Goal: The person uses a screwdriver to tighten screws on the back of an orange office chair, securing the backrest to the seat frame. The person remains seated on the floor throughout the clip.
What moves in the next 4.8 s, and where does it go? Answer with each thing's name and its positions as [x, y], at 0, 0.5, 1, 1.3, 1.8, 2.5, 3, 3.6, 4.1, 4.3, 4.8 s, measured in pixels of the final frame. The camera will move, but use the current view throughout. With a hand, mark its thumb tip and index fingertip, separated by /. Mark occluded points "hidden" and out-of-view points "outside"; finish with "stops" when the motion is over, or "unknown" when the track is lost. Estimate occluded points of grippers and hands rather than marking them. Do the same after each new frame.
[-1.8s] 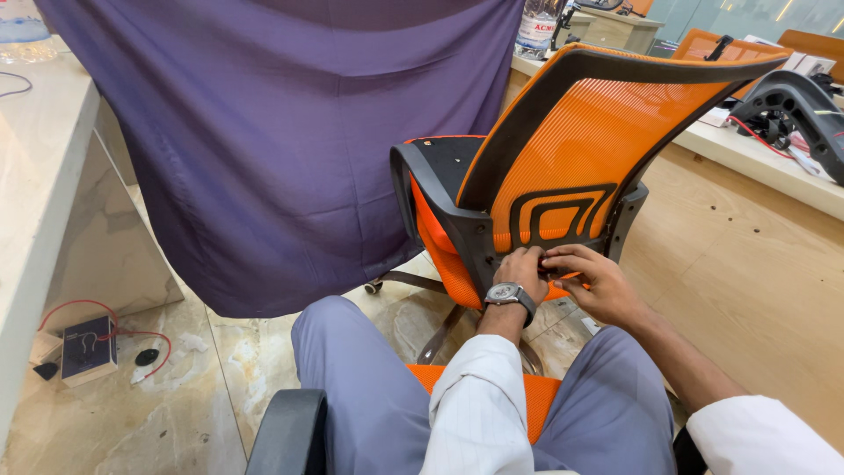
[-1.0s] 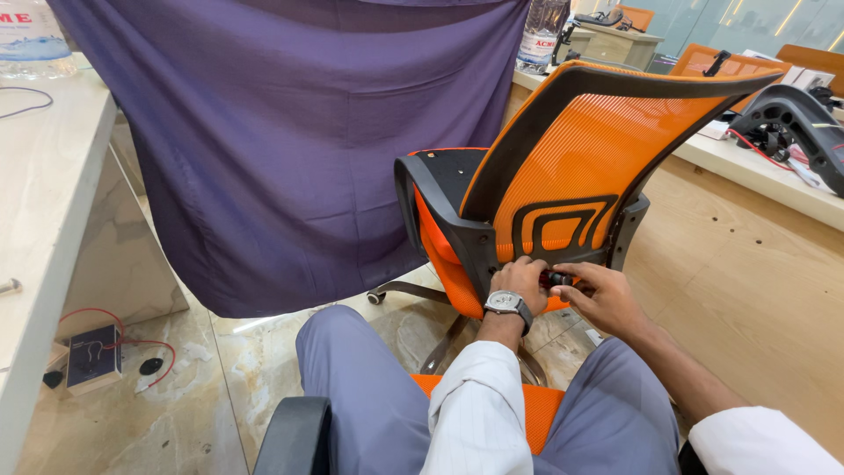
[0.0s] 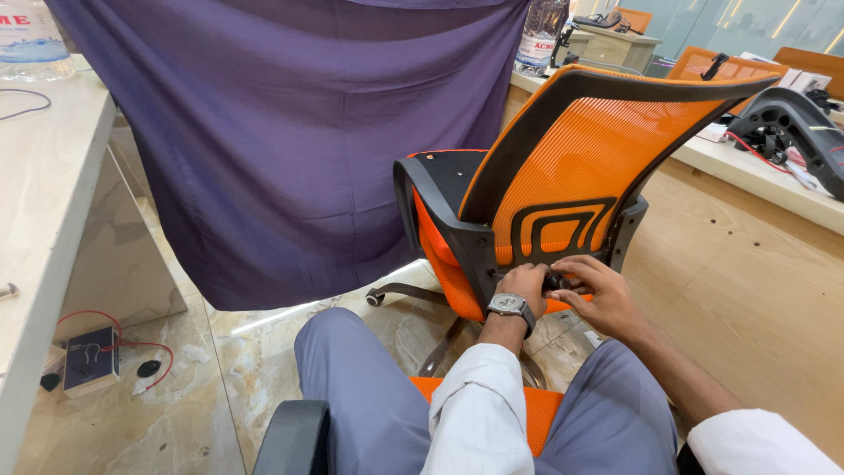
red and black screwdriver: [549, 281] [548, 284] [545, 285] [544, 286] [544, 283] [547, 288] [544, 288] [541, 272] [533, 241] [533, 244] [533, 235]
left hand: [549, 297]/[544, 272] [547, 294]/[546, 271] [544, 295]/[541, 275] [540, 296]/[540, 277] [543, 297]/[541, 275] [546, 295]/[549, 273] [537, 296]/[538, 279] [530, 285]/[534, 267] [504, 279]/[504, 260] [497, 269]/[496, 254] [490, 260]/[487, 254]
right hand: [555, 294]/[556, 271] [554, 298]/[549, 273] [553, 300]/[548, 275] [552, 299]/[565, 287] [550, 299]/[561, 277] [551, 296]/[551, 274] [563, 302]/[549, 276] [545, 280]/[547, 261] [528, 242]/[540, 225] [530, 244]/[541, 227] [535, 235]/[547, 226]

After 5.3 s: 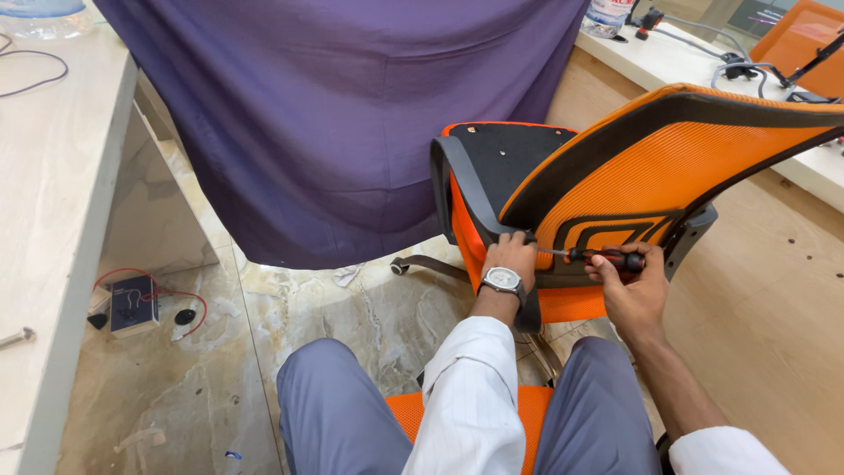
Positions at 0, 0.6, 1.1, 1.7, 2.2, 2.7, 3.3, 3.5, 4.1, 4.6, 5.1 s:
red and black screwdriver: [591, 256] [582, 260] [576, 275] [565, 289] [560, 289] [564, 282] [566, 283] [564, 282] [561, 288] [564, 285] [565, 282]
left hand: [527, 262]/[534, 247] [564, 276]/[572, 249] [567, 282]/[578, 269] [550, 276]/[555, 277] [560, 277]/[553, 281] [567, 275]/[561, 277] [571, 271]/[562, 271] [572, 273]/[560, 272] [572, 280]/[557, 277] stops
right hand: [598, 257]/[619, 248] [593, 268]/[608, 256] [594, 289]/[599, 272] [584, 314]/[590, 289] [578, 318]/[584, 290] [590, 310]/[591, 287] [591, 305]/[594, 286] [593, 313]/[594, 294] [578, 318]/[588, 295] [588, 314]/[594, 288] [595, 310]/[599, 289]

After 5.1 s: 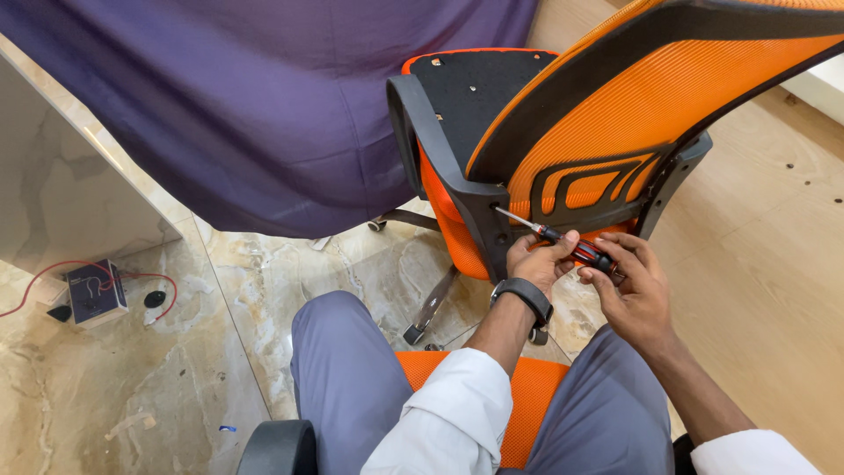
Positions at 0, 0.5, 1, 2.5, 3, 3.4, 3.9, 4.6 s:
red and black screwdriver: [557, 239] [556, 237] [562, 240] [567, 233] [577, 224] [578, 221] [577, 227] [578, 214]
left hand: [571, 235]/[553, 232] [571, 224]/[563, 232] [580, 226]/[569, 242] [604, 232]/[592, 246] [607, 227]/[601, 229] [603, 216]/[599, 225] [600, 218]/[595, 226] [598, 211]/[602, 215]
right hand: [593, 270]/[597, 245] [593, 269]/[598, 246] [596, 267]/[600, 245] [614, 259]/[612, 245] [627, 244]/[628, 223] [629, 245]/[630, 217] [626, 258]/[625, 228] [621, 230]/[619, 209]

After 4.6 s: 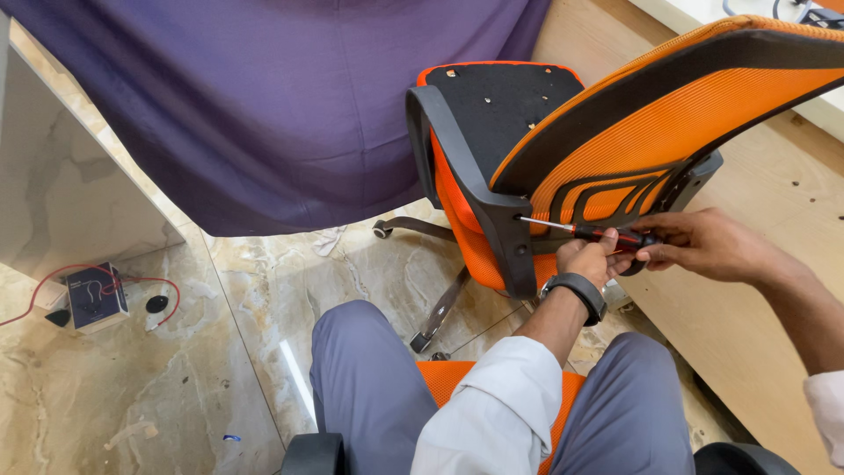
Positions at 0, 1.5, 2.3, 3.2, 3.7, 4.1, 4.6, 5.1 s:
red and black screwdriver: [592, 234] [587, 244] [582, 247] [586, 243] [586, 246] [589, 252] [598, 247] [594, 288]
left hand: [611, 231]/[614, 235] [609, 244]/[608, 246] [603, 247]/[597, 246] [604, 241]/[599, 247] [599, 233]/[598, 240] [566, 233]/[533, 243] [551, 232]/[478, 228] [545, 234]/[472, 228]
right hand: [639, 253]/[636, 231] [638, 269]/[641, 245] [632, 268]/[630, 250] [632, 272]/[636, 248] [634, 268]/[632, 255] [615, 280]/[618, 260] [650, 220]/[649, 232] [607, 246]/[613, 219]

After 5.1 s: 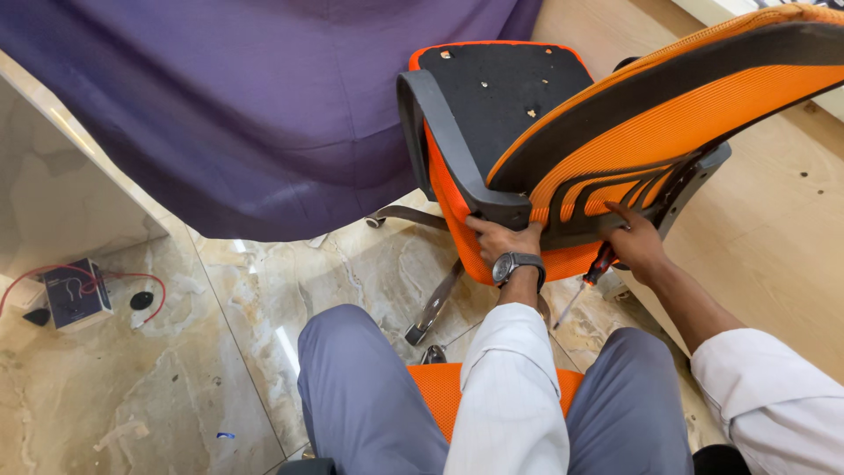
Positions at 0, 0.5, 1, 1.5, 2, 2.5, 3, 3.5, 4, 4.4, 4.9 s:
red and black screwdriver: [591, 277] [588, 287] [562, 299] [561, 292] [555, 283] [555, 249] [663, 241] [625, 265] [614, 263] [600, 275] [565, 258]
orange mesh-back office chair: [607, 183] [586, 181] [535, 179] [530, 179] [519, 156] [517, 136] [515, 145] [507, 157] [515, 156] [499, 153] [488, 149]
left hand: [540, 224]/[464, 219] [503, 218]/[431, 205] [431, 197]/[376, 186] [500, 235]/[460, 201] [473, 225]/[455, 176] [462, 204]/[449, 173] [587, 226]/[589, 197] [594, 212]/[577, 201] [608, 228]/[583, 213] [571, 237]/[552, 226] [536, 237]/[479, 199]
right hand: [604, 234]/[611, 206] [575, 239]/[577, 207] [539, 252]/[530, 216] [530, 250]/[538, 212] [520, 240]/[527, 193] [574, 220]/[575, 226] [709, 227]/[702, 241] [642, 235]/[644, 203] [625, 237]/[624, 196] [611, 236]/[610, 195] [575, 218]/[582, 217]

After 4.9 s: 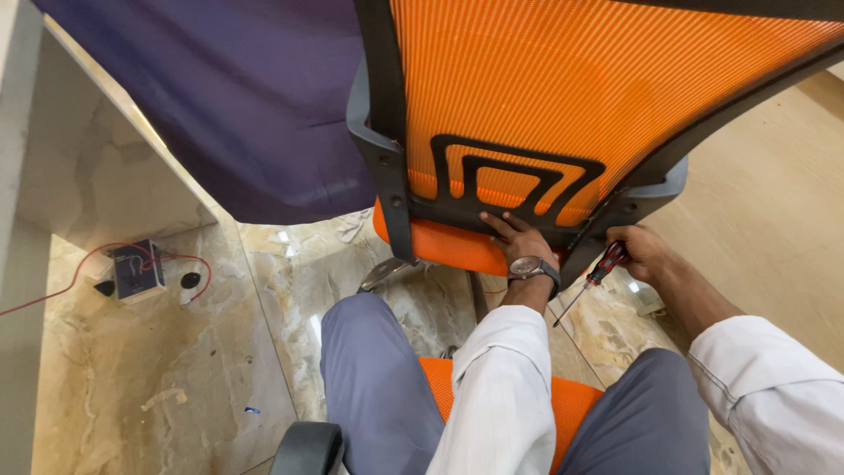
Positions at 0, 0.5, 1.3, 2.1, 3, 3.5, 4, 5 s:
red and black screwdriver: [595, 277] [589, 303] [586, 290] [630, 282] [624, 264] [631, 264] [637, 259] [624, 250]
orange mesh-back office chair: [509, 165] [500, 169] [503, 152] [509, 149] [499, 146] stops
left hand: [556, 252]/[498, 213] [541, 251]/[517, 230] [571, 270]/[556, 248] [595, 239]/[590, 229] [585, 258]/[588, 251] [608, 259]/[613, 252] [635, 272]/[634, 251] [627, 266]/[633, 240]
right hand: [607, 237]/[614, 235] [603, 263]/[606, 256] [619, 260]/[621, 256] [638, 315]/[650, 289] [639, 284]/[653, 263] [632, 279]/[657, 260] [650, 278]/[664, 255] [645, 276]/[642, 248]

